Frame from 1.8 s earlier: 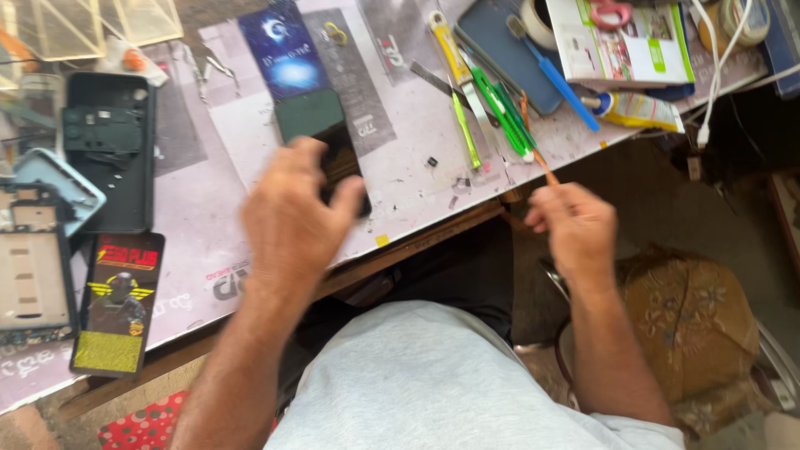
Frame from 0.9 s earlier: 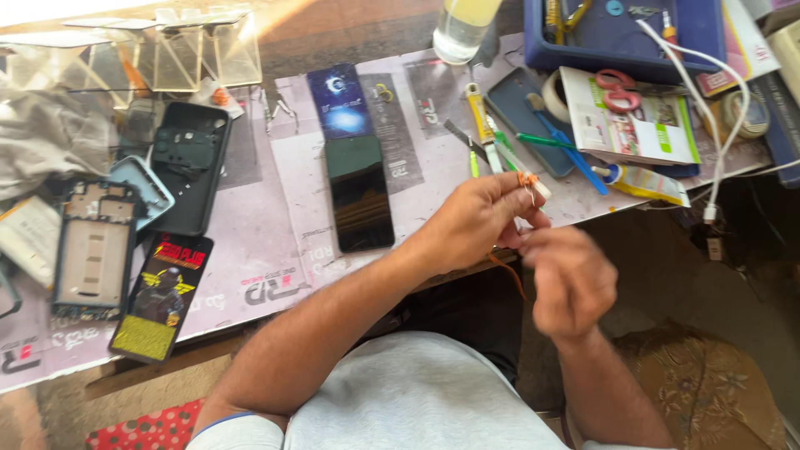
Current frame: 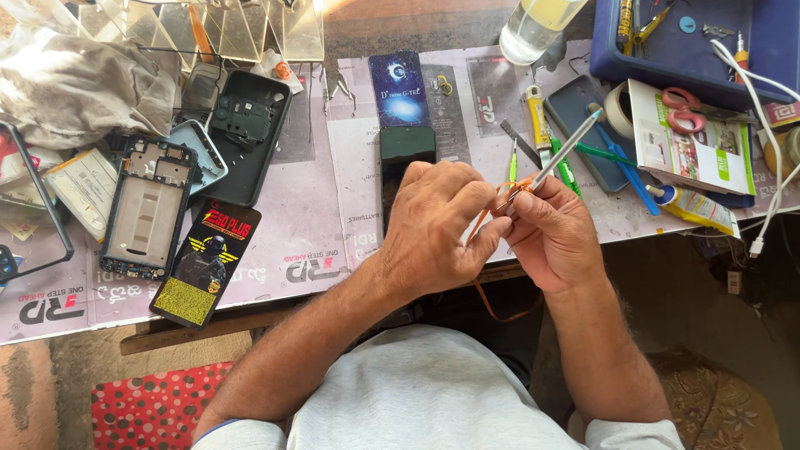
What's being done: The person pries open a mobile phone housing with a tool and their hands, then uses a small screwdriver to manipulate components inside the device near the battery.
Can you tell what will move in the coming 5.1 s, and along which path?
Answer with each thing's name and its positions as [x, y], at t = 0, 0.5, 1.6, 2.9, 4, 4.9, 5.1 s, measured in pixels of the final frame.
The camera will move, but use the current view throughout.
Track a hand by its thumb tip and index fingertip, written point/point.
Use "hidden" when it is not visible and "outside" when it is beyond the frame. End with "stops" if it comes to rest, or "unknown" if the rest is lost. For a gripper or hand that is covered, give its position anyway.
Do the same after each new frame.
black smartphone: [402, 169] [402, 169] [402, 169] [411, 169] [420, 191] [427, 192] [428, 192]
pen-shaped tool with orange cord: [558, 155] [520, 178] [521, 213] [536, 168] [518, 142] [504, 164] [497, 166]
left hand: [502, 226]/[493, 208] [489, 206]/[479, 209] [460, 198]/[457, 215] [421, 161]/[423, 141] [451, 199]/[419, 120] [461, 200]/[416, 122] [460, 201]/[415, 125]
right hand: [527, 198]/[519, 193] [529, 220]/[525, 189] [483, 219]/[482, 197] [489, 179]/[490, 170] [473, 152]/[474, 133] [453, 149]/[460, 140] [446, 151]/[456, 141]

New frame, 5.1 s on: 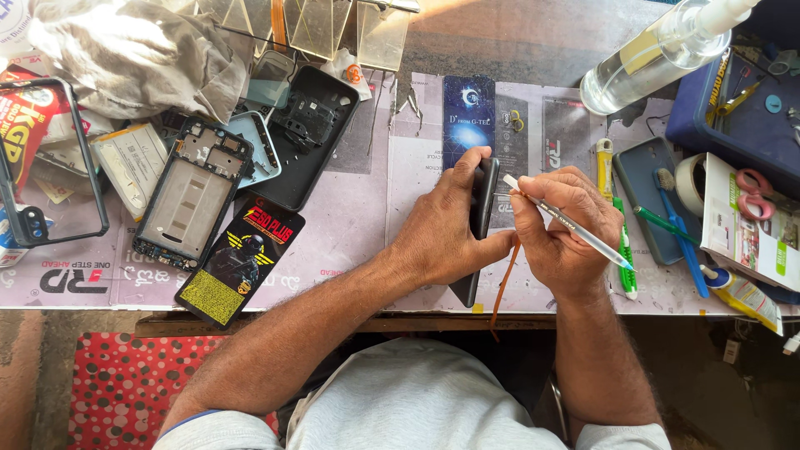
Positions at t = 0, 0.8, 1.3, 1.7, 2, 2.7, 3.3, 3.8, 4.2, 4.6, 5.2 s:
black smartphone: [481, 226] [480, 224] [481, 224] [481, 223] [481, 223] [475, 215] [499, 210] [495, 212] [489, 215] [488, 216] [497, 214]
pen-shaped tool with orange cord: [569, 222] [562, 220] [543, 231] [539, 226] [535, 223] [712, 209] [623, 214] stops
left hand: [511, 241]/[478, 148] [512, 235]/[477, 146] [512, 235]/[479, 148] [510, 235]/[475, 148] [511, 230]/[475, 148] [474, 211]/[502, 168] [457, 158]/[473, 154] [457, 161]/[463, 153] [452, 167]/[447, 147] [450, 167]/[443, 150] [459, 158]/[461, 169]
right hand: [513, 190]/[529, 184] [509, 188]/[523, 181] [501, 191]/[510, 190] [501, 187]/[506, 188] [496, 183]/[503, 184] [690, 197]/[690, 186] [501, 214]/[493, 182] [490, 219]/[488, 186] [486, 221]/[479, 189] [489, 221]/[481, 193] [496, 216]/[489, 195]

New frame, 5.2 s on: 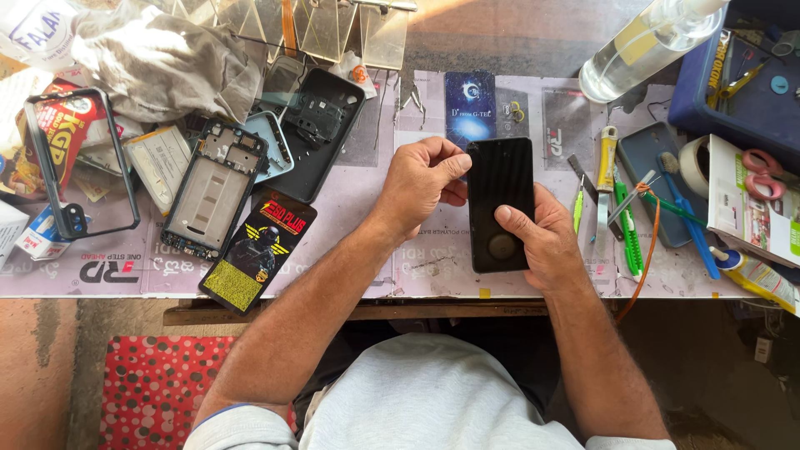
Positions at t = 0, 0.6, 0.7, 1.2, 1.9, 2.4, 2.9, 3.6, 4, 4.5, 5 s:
black smartphone: [502, 205] [504, 203] [503, 203] [500, 206] [513, 205] [496, 207] [494, 224] [495, 253] stops
small SIM card tray: hidden [464, 161] [465, 160] [463, 167] [461, 175] [393, 206] [392, 211] hidden hidden hidden hidden
left hand: [466, 155]/[468, 165] [456, 153]/[459, 163] [456, 153]/[460, 163] [461, 157]/[462, 167] [454, 168]/[450, 177] [388, 201]/[384, 201] [391, 204]/[380, 197] [468, 219]/[464, 194] [472, 221]/[467, 201] [470, 227]/[465, 202] [472, 227]/[463, 205]
right hand: [503, 209]/[497, 190] [504, 207]/[496, 185] [506, 209]/[497, 185] [502, 211]/[495, 189] [515, 209]/[509, 184] [495, 214]/[493, 188] [509, 218]/[483, 193] [509, 282]/[462, 199] [502, 277]/[464, 194] [498, 275]/[465, 197] [501, 268]/[465, 201]

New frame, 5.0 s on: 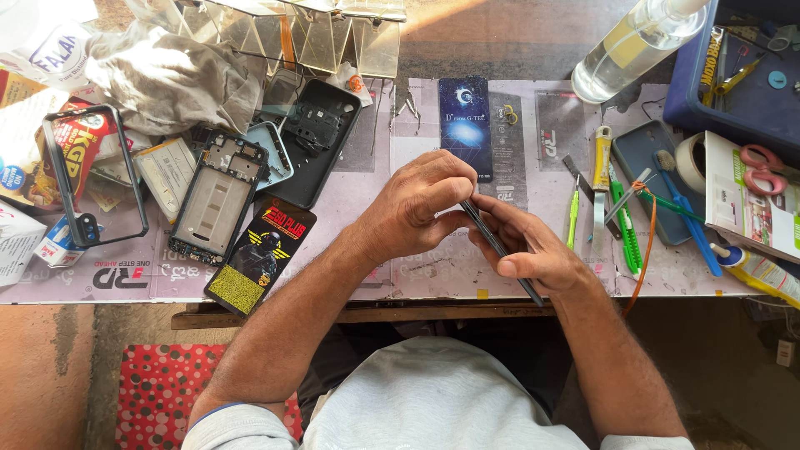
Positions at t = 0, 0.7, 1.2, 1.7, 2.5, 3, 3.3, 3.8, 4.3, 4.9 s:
black smartphone: [500, 249] [504, 249] [501, 252] [498, 254] [497, 250] [496, 252] [501, 251] [499, 229] [510, 245] [500, 259]
left hand: [476, 223]/[465, 200] [476, 223]/[469, 198] [472, 224]/[461, 205] [463, 222]/[456, 207] [467, 222]/[461, 203] [476, 224]/[479, 217] [500, 255]/[500, 240] [516, 272]/[521, 279] [513, 238]/[524, 249] [491, 256]/[486, 231]
right hand: [505, 261]/[471, 201] [510, 263]/[466, 204] [507, 264]/[468, 203] [504, 266]/[467, 204] [503, 262]/[464, 200] [498, 254]/[458, 199] [502, 214]/[464, 190] [510, 223]/[475, 171] [505, 232]/[476, 198] [503, 287]/[465, 192]

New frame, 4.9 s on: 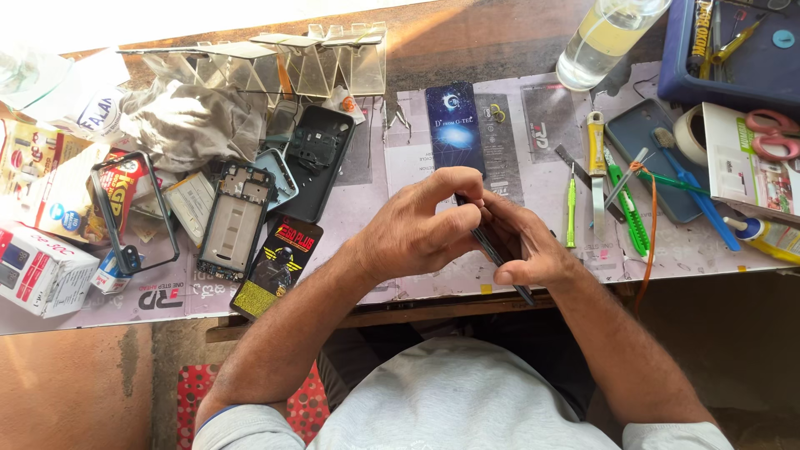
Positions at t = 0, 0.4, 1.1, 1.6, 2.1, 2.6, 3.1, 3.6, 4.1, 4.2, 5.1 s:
black smartphone: [494, 250] [493, 249] [492, 250] [499, 252] [496, 255] [494, 258] [499, 263] [507, 261] [511, 264] [510, 264] [518, 261]
left hand: [483, 247]/[464, 223] [484, 246]/[459, 223] [486, 248]/[466, 230] [470, 237]/[471, 239] [467, 231]/[463, 235] [475, 240]/[461, 229] [488, 258]/[461, 232] [492, 259]/[471, 227] [504, 266]/[483, 229] [503, 265]/[478, 231] [512, 266]/[492, 235]
right hand: [500, 277]/[463, 190] [501, 274]/[462, 193] [504, 276]/[457, 205] [505, 268]/[458, 200] [495, 268]/[459, 195] [498, 274]/[454, 204] [508, 278]/[453, 214] [514, 276]/[454, 225] [524, 289]/[461, 230] [522, 289]/[458, 227] [533, 286]/[472, 238]

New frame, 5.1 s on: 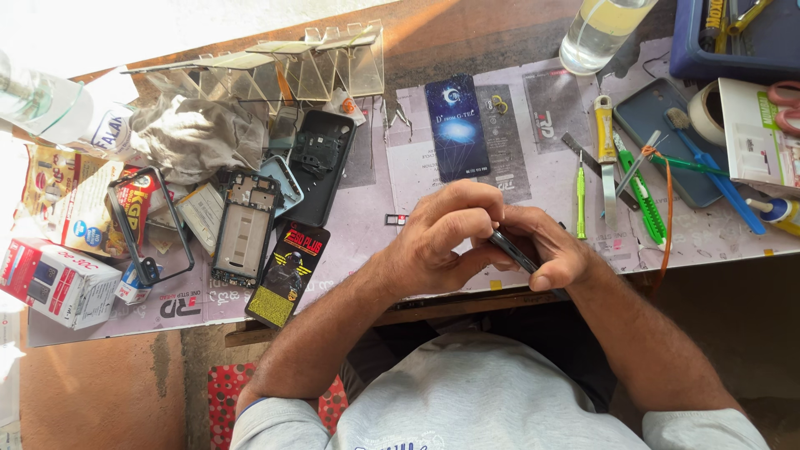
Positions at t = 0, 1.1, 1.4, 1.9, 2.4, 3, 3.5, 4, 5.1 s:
black smartphone: [521, 257] [516, 257] [519, 256] [514, 251] [519, 246] [519, 244] [518, 247] [517, 252] [513, 241]
left hand: [512, 263]/[487, 233] [505, 257]/[477, 230] [508, 266]/[475, 228] [504, 261]/[458, 213] [515, 253]/[462, 203] [507, 250]/[469, 204] [505, 246]/[480, 213] [499, 245]/[478, 214] [497, 231]/[481, 194]
right hand: [539, 282]/[477, 235] [534, 281]/[473, 236] [538, 280]/[474, 234] [540, 284]/[469, 216] [548, 279]/[480, 219] [542, 270]/[473, 210] [541, 272]/[470, 213] [535, 269]/[466, 212] [523, 257]/[475, 206]

